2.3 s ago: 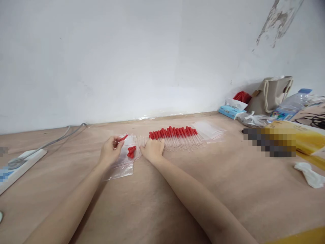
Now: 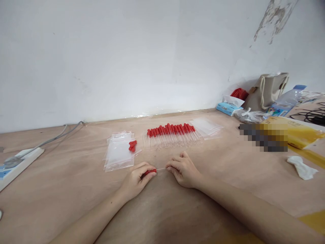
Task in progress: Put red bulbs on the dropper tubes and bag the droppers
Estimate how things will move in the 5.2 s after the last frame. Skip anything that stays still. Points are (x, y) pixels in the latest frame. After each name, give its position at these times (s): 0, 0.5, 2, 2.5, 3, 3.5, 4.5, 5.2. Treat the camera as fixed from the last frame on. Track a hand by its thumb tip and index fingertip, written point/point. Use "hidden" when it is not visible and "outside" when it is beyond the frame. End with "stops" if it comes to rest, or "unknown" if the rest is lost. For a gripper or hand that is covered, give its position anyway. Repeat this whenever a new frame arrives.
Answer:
red rubber bulb: (133, 143) (133, 143) (133, 143) (133, 143) (133, 143) (124, 139) (148, 157) (150, 159)
clear dropper tube: hidden hidden hidden hidden hidden (169, 149) (166, 155) (162, 159)
left hand: (154, 173)/(157, 172) (155, 175)/(158, 173) (149, 166)/(151, 164) (144, 162)/(144, 164) (141, 159)/(138, 161) (133, 140)/(131, 143) (150, 159)/(153, 158) (152, 162)/(154, 160)
right hand: (170, 167)/(167, 169) (168, 170)/(167, 173) (149, 140)/(149, 141) (145, 140)/(149, 142) (150, 145)/(152, 148) (177, 156)/(175, 153) (174, 158)/(173, 159) (170, 163)/(169, 165)

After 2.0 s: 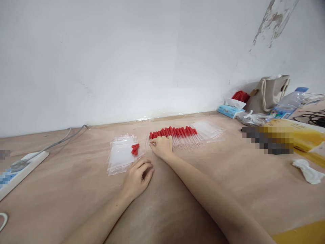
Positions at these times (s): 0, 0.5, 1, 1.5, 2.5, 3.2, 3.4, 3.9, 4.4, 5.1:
red rubber bulb: (135, 146) (135, 146) (135, 146) (128, 143) (151, 160) (153, 163) (152, 165) (155, 171) (155, 170) (178, 127)
clear dropper tube: hidden hidden hidden (172, 152) (169, 158) (165, 162) (164, 165) (166, 169) (164, 169) (181, 134)
left hand: (152, 169)/(154, 168) (147, 166)/(147, 168) (144, 162)/(141, 164) (136, 143)/(133, 146) (153, 162)/(155, 161) (155, 165)/(156, 163) (156, 166)/(157, 165) (158, 173)/(161, 172) (158, 172)/(162, 170) (136, 155)/(133, 150)
right hand: (152, 143)/(152, 144) (148, 143)/(151, 145) (152, 148)/(155, 151) (179, 160)/(178, 156) (177, 162)/(176, 162) (173, 166)/(172, 168) (172, 168)/(173, 171) (173, 168)/(171, 170) (171, 169)/(171, 173) (182, 134)/(183, 139)

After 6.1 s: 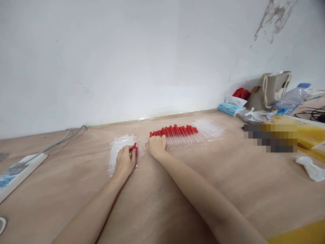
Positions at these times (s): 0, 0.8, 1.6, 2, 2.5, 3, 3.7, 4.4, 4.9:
red rubber bulb: (134, 146) (157, 161) (157, 167) (161, 172) (163, 177) (166, 140) hidden hidden hidden
clear dropper tube: hidden (177, 156) (168, 166) (170, 170) (170, 175) (172, 147) hidden hidden hidden
left hand: (134, 150)/(135, 148) (159, 164)/(159, 161) (161, 168)/(162, 165) (165, 174)/(167, 173) (166, 177)/(169, 174) (134, 151)/(134, 147) (137, 153)/(139, 150) (137, 154)/(136, 151) (138, 153)/(138, 153)
right hand: (148, 143)/(150, 145) (187, 161)/(179, 156) (177, 170)/(170, 167) (178, 170)/(172, 171) (175, 173)/(172, 177) (175, 152)/(176, 156) (159, 140)/(161, 143) (148, 143)/(149, 144) (187, 155)/(183, 152)

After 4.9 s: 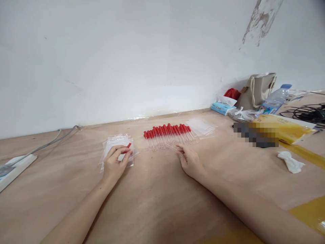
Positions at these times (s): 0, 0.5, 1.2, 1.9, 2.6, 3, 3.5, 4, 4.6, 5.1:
red rubber bulb: (128, 146) (153, 161) (151, 161) (155, 169) (151, 151) (140, 136) stops
clear dropper tube: (178, 149) (163, 157) (161, 159) (163, 166) (159, 159) (143, 143) stops
red rubber bulb: (129, 151) (129, 151) (129, 151) (129, 151) (129, 151) (129, 151) (129, 148) (128, 145) (159, 167) (160, 170)
clear dropper tube: hidden hidden hidden hidden hidden hidden hidden (158, 148) (171, 164) (169, 170)
left hand: (131, 153)/(131, 152) (154, 164)/(158, 161) (153, 165)/(155, 160) (156, 171)/(160, 170) (138, 153)/(138, 145) (133, 153)/(134, 150) (131, 153)/(133, 149) (130, 151)/(132, 142) (161, 170)/(161, 169) (161, 173)/(163, 172)
right hand: (179, 153)/(175, 150) (172, 160)/(169, 160) (169, 162)/(165, 162) (171, 165)/(167, 167) (163, 163)/(162, 168) (144, 144)/(145, 145) (138, 142)/(140, 142) (160, 152)/(159, 153) (179, 167)/(176, 167) (177, 170)/(173, 171)

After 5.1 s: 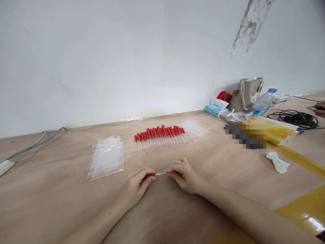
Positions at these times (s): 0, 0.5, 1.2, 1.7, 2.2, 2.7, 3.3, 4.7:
red rubber bulb: (151, 176) (153, 180) (173, 138) (177, 129) hidden hidden hidden hidden
clear dropper tube: (162, 174) (161, 178) (178, 146) hidden hidden hidden hidden hidden
clear zip bag: (107, 157) (107, 157) (107, 157) (107, 157) (107, 157) (107, 155) (150, 179) (156, 176)
droppers with red bulbs: hidden hidden hidden hidden hidden (182, 132) (182, 132) (190, 133)
left hand: (154, 178)/(156, 176) (156, 183)/(158, 181) (150, 181)/(153, 163) (149, 180)/(153, 165) (150, 180)/(154, 166) (115, 165)/(110, 156) (131, 185)/(142, 173) (143, 189)/(147, 176)
right hand: (170, 174)/(167, 175) (170, 176)/(166, 179) (179, 148)/(179, 154) (177, 131)/(179, 135) (181, 175)/(173, 162) (180, 171)/(173, 161) (180, 170)/(173, 160) (189, 128)/(190, 127)

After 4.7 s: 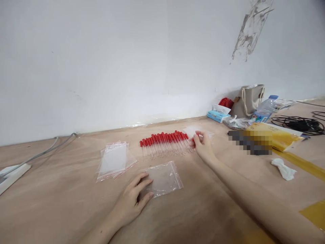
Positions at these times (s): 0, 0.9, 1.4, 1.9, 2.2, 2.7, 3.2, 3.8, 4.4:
droppers with red bulbs: (194, 139) (185, 163) (178, 173) (173, 177) (173, 181) stops
droppers with red bulbs: hidden (187, 136) (187, 136) (187, 136) (187, 136) (179, 132) (197, 135) (186, 167) (174, 178)
right hand: (194, 133)/(195, 133) (187, 162)/(188, 161) (180, 177)/(180, 172) (178, 178)/(177, 181) (184, 157)/(181, 157) (176, 130)/(176, 132) (197, 127)/(197, 129) (188, 165)/(190, 165) (186, 160)/(183, 160)

